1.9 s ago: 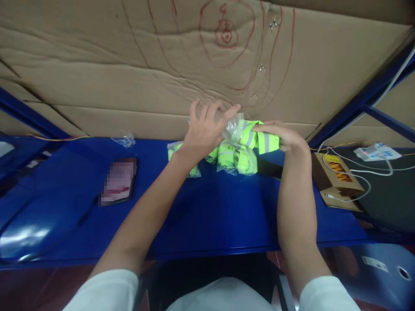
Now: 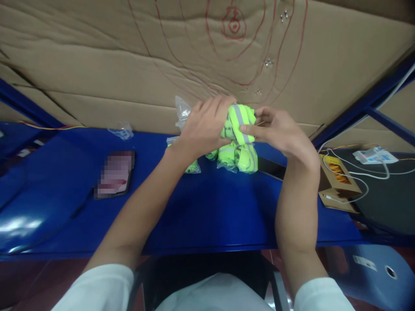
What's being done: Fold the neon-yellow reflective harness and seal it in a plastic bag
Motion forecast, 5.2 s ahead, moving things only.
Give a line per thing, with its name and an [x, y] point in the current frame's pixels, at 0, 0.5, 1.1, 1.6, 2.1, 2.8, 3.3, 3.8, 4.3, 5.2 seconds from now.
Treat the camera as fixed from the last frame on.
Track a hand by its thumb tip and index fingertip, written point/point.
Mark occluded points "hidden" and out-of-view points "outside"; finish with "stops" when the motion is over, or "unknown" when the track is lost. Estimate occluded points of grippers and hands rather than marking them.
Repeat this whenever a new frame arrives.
neon-yellow reflective harness: [240, 122] [228, 129] [209, 141] [224, 156] [203, 131] [234, 133] [221, 142] [217, 147] [225, 149] [235, 155]
clear plastic zip bag: [186, 114] [187, 126] [211, 129] [224, 144] [206, 118] [234, 124] [224, 134] [219, 139] [226, 141] [234, 150]
left hand: [239, 140]/[237, 105] [237, 133]/[239, 95] [218, 127]/[210, 113] [213, 115]/[204, 103] [201, 61]/[182, 44] [235, 104]/[233, 98] [229, 106]/[226, 107] [228, 105]/[225, 108] [235, 114]/[231, 117] [230, 133]/[229, 133]
right hand: [239, 129]/[250, 115] [216, 122]/[221, 137] [228, 133]/[227, 114] [257, 130]/[264, 120] [247, 111]/[253, 114] [259, 103]/[266, 111] [261, 116]/[265, 120] [254, 125]/[256, 121] [251, 124]/[253, 122] [242, 134]/[244, 135]

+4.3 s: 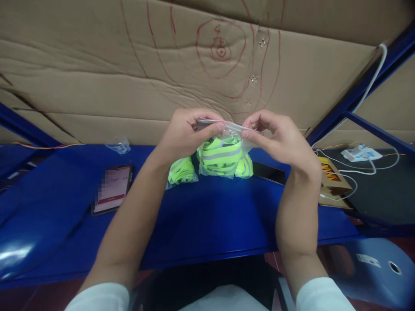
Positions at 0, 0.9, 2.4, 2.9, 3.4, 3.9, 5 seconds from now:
neon-yellow reflective harness: [220, 156] [231, 161] [226, 174] [223, 173] [220, 175] [214, 172] [269, 142]
clear plastic zip bag: [220, 149] [229, 156] [225, 169] [222, 169] [219, 170] [214, 167] [269, 138]
left hand: [226, 125]/[224, 127] [223, 141]/[223, 141] [216, 149]/[214, 150] [215, 151]/[216, 152] [216, 150]/[214, 152] [205, 148]/[206, 149] [208, 151]/[209, 146]
right hand: [241, 133]/[243, 131] [234, 142]/[237, 143] [224, 155]/[226, 154] [222, 153]/[225, 155] [221, 154]/[222, 154] [225, 156]/[227, 155] [270, 115]/[268, 118]

